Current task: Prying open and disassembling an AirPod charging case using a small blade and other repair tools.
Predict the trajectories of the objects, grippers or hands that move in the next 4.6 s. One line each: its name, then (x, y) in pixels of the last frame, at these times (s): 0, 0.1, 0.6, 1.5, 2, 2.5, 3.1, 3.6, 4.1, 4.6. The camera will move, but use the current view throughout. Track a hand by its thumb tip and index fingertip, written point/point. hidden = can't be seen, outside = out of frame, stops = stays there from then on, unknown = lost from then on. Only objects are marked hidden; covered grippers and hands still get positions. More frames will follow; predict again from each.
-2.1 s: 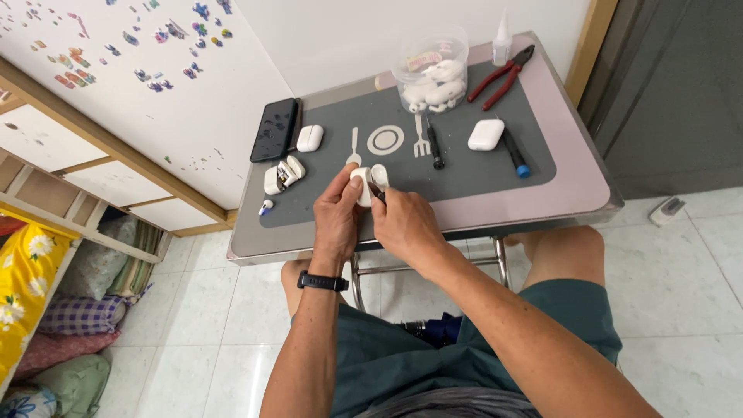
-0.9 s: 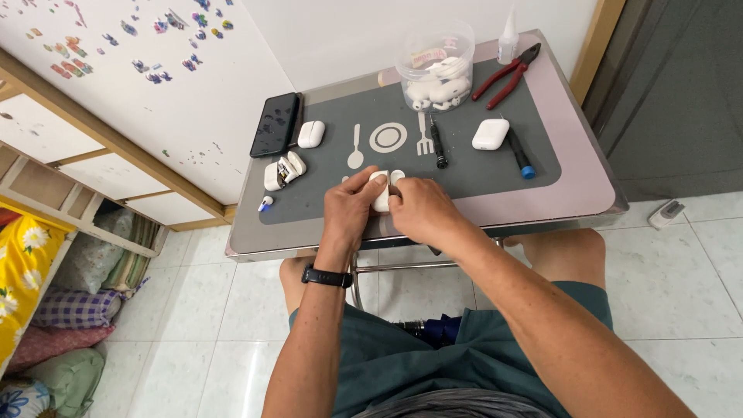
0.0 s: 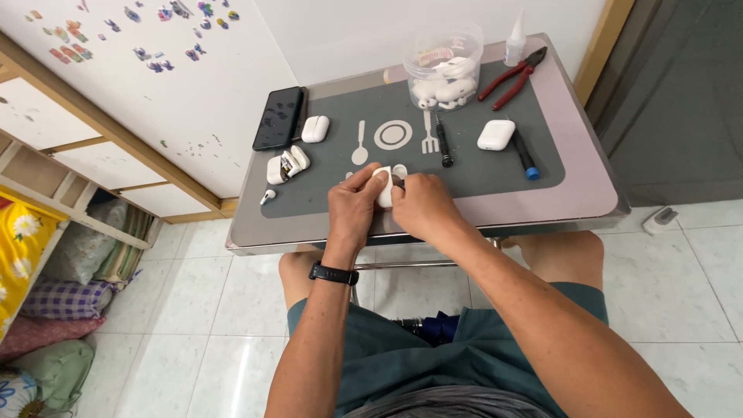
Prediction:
white AirPods Pro charging case: (387, 185) (387, 183) (385, 183) (389, 190) (386, 179) (382, 179) (374, 180) (354, 175) (363, 189) (399, 198)
black-handled pry blade: (398, 182) (398, 180) (395, 180) hidden hidden (413, 184) (414, 166) hidden hidden hidden
left hand: (383, 174)/(373, 165) (384, 173)/(372, 165) (380, 176)/(369, 168) (387, 180)/(377, 169) (384, 175)/(373, 166) (362, 171)/(364, 158) (360, 179)/(359, 163) (342, 181)/(349, 166) (357, 195)/(357, 177) (386, 188)/(384, 169)
right hand: (398, 181)/(408, 205) (396, 188)/(406, 201) (396, 187)/(408, 201) (401, 192)/(409, 207) (392, 201)/(404, 199) (392, 194)/(403, 200) (401, 176)/(408, 179) unknown

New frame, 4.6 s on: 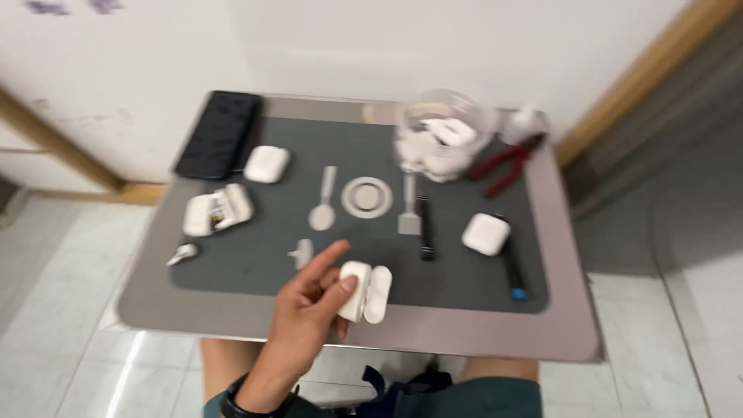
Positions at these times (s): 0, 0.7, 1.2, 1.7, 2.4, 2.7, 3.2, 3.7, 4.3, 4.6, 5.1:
white AirPods Pro charging case: (365, 291) (317, 271) (316, 278) (322, 280) (326, 282) (334, 285) (330, 275) (335, 271) (317, 283) (317, 291) (304, 298)
black-handled pry blade: hidden (377, 323) (358, 324) (354, 325) (361, 325) (362, 328) (356, 304) (361, 296) (396, 251) stops
left hand: (350, 280)/(347, 243) (286, 250)/(305, 257) (282, 253)/(312, 252) (294, 257)/(317, 254) (307, 260)/(322, 257) (319, 261)/(331, 260) (328, 257)/(332, 259) (310, 251)/(311, 243) (292, 258)/(297, 248) (296, 261)/(307, 252) (276, 266)/(294, 259)
right hand: (595, 222)/(577, 226) (367, 325)/(372, 354) (345, 329)/(361, 367) (342, 334)/(359, 371) (347, 331)/(366, 371) (347, 333)/(351, 357) (348, 313)/(365, 326) (354, 304)/(362, 314) (532, 205)/(529, 200) (475, 260)/(487, 212) (466, 256)/(489, 216)

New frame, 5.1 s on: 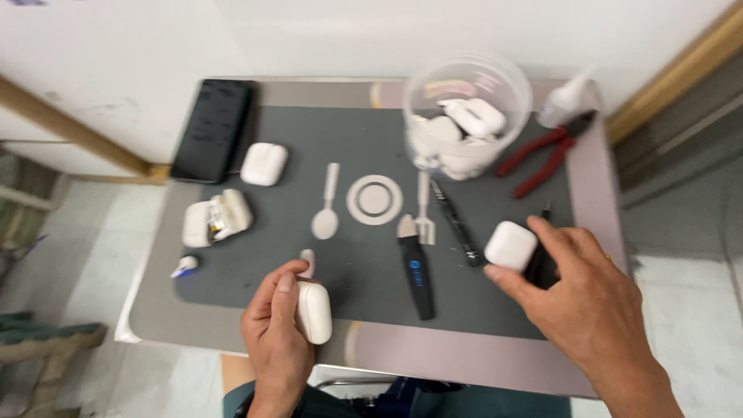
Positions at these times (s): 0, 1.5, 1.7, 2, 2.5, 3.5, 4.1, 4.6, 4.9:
white AirPods Pro charging case: (313, 312) hidden hidden hidden (218, 318) (227, 295) (240, 306) (239, 321) (247, 322)
small thin metal opening pick: (306, 260) (306, 260) (306, 260) (306, 260) (304, 267) (298, 281) (260, 336) (237, 371) (256, 375)
clear plastic tub of earbuds and cases: (464, 116) hidden (356, 52) (431, 102) (416, 116) stops
square white AirPods case: (510, 247) (509, 275) stops

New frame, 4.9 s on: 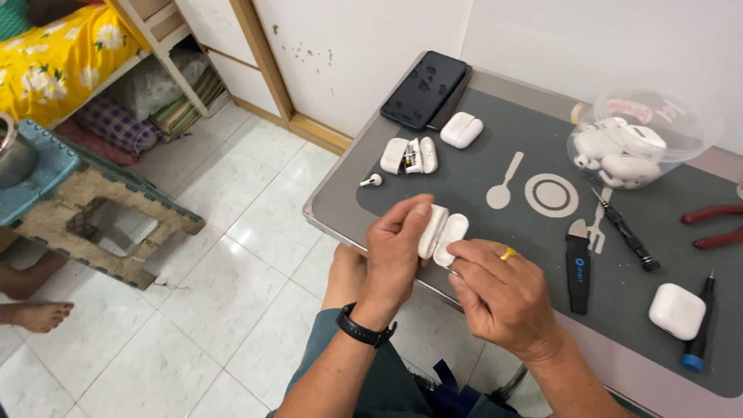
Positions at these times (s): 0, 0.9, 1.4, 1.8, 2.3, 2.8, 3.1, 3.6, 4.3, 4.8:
white AirPods Pro charging case: (442, 235) (446, 237) (447, 239) (456, 240) (465, 227) (464, 226) (466, 218) (463, 213) stops
small thin metal opening pick: (454, 273) (456, 239) (458, 237) (465, 233) (483, 222) (481, 220) (485, 222) (491, 226) (502, 228) (523, 246)
left hand: (429, 208)/(436, 201) (424, 206)/(432, 195) (427, 207)/(433, 196) (442, 219)/(444, 204) (468, 226)/(466, 227) (472, 226)/(464, 222) (465, 225)/(459, 224) (455, 206)/(464, 211) (449, 199)/(447, 181) (460, 205)/(453, 182)
right hand: (455, 272)/(455, 274) (461, 244)/(451, 274) (460, 241)/(450, 269) (456, 244)/(451, 267) (482, 231)/(485, 256) (484, 230)/(486, 254) (482, 233)/(484, 246) (485, 231)/(474, 245) (491, 232)/(485, 240) (468, 237)/(461, 240)

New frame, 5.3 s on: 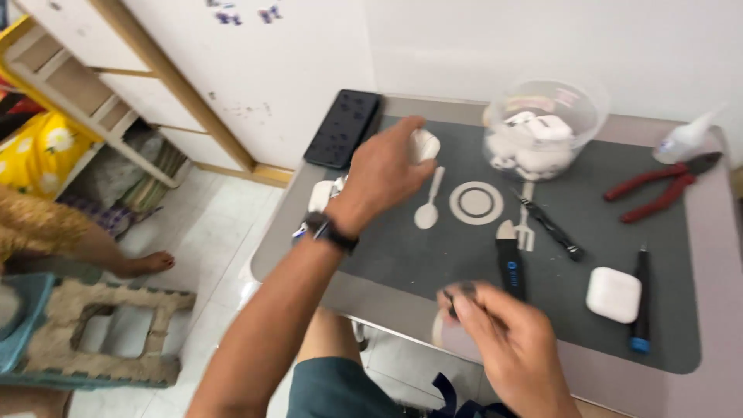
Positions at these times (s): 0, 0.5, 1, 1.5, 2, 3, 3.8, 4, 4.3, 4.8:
white AirPods Pro charging case: (425, 145) (416, 138) (410, 133) stops
small thin metal opening pick: (460, 291) (697, 342) (669, 301) (658, 301) (658, 300) hidden (665, 305) stops
white AirPods Pro charging case: hidden hidden hidden (522, 134) (519, 125) (455, 325) (418, 312) (391, 299) (431, 341) (472, 354)
square white AirPods case: (613, 294) (613, 294) (620, 297) (598, 285) stops
left hand: (425, 164)/(421, 125) (445, 129)/(439, 120) (601, 326)/(643, 290) (526, 105)/(513, 116) (509, 115)/(519, 118) (428, 321)/(438, 286) (421, 330)/(420, 304) (397, 316)/(404, 292) (429, 354)/(432, 316) (458, 328)/(471, 316)
right hand: (462, 300)/(447, 312) (692, 347)/(677, 371) (667, 310)/(666, 321) (655, 311)/(671, 299) (654, 311)/(667, 297) (488, 334)/(456, 320) (436, 357)/(428, 327) (534, 365)/(537, 332) (465, 359)/(460, 336) (463, 375)/(477, 320)

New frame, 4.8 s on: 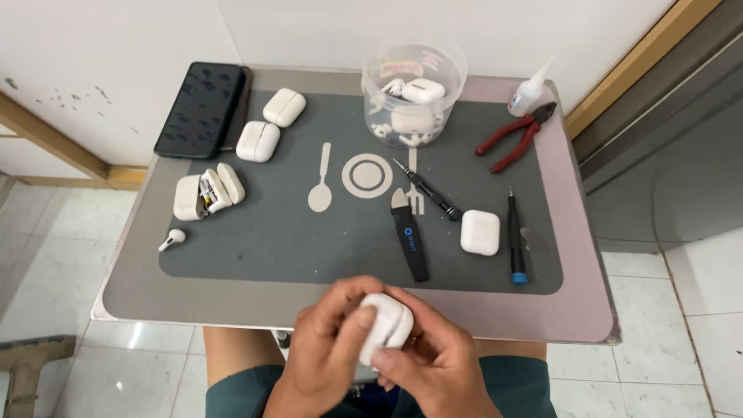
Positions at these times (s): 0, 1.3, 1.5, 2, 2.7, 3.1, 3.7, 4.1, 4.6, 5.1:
small thin metal opening pick: (529, 238) (557, 232) (396, 296) (340, 265) (363, 270) (361, 255) (338, 240) (367, 232) (361, 233) (543, 247)
white AirPods Pro charging case: (384, 326) (348, 271) (347, 274) (343, 273) (365, 273) (362, 263) (341, 247) (328, 238) (327, 225) (330, 192)
left hand: (364, 307)/(376, 290) (301, 243)/(337, 232) (299, 242)/(340, 240) (297, 250)/(336, 244) (341, 257)/(352, 240) (348, 232)/(349, 271) (323, 218)/(327, 225) (300, 203)/(312, 204) (332, 237)/(317, 201) (326, 201)/(325, 171)
right hand: (377, 351)/(384, 291) (539, 236)/(537, 258) (400, 290)/(397, 318) (347, 274)/(358, 320) (366, 277)/(378, 318) (373, 266)/(395, 297) (346, 248)/(359, 265) (373, 240)/(361, 245) (362, 234)/(355, 236) (536, 255)/(510, 244)

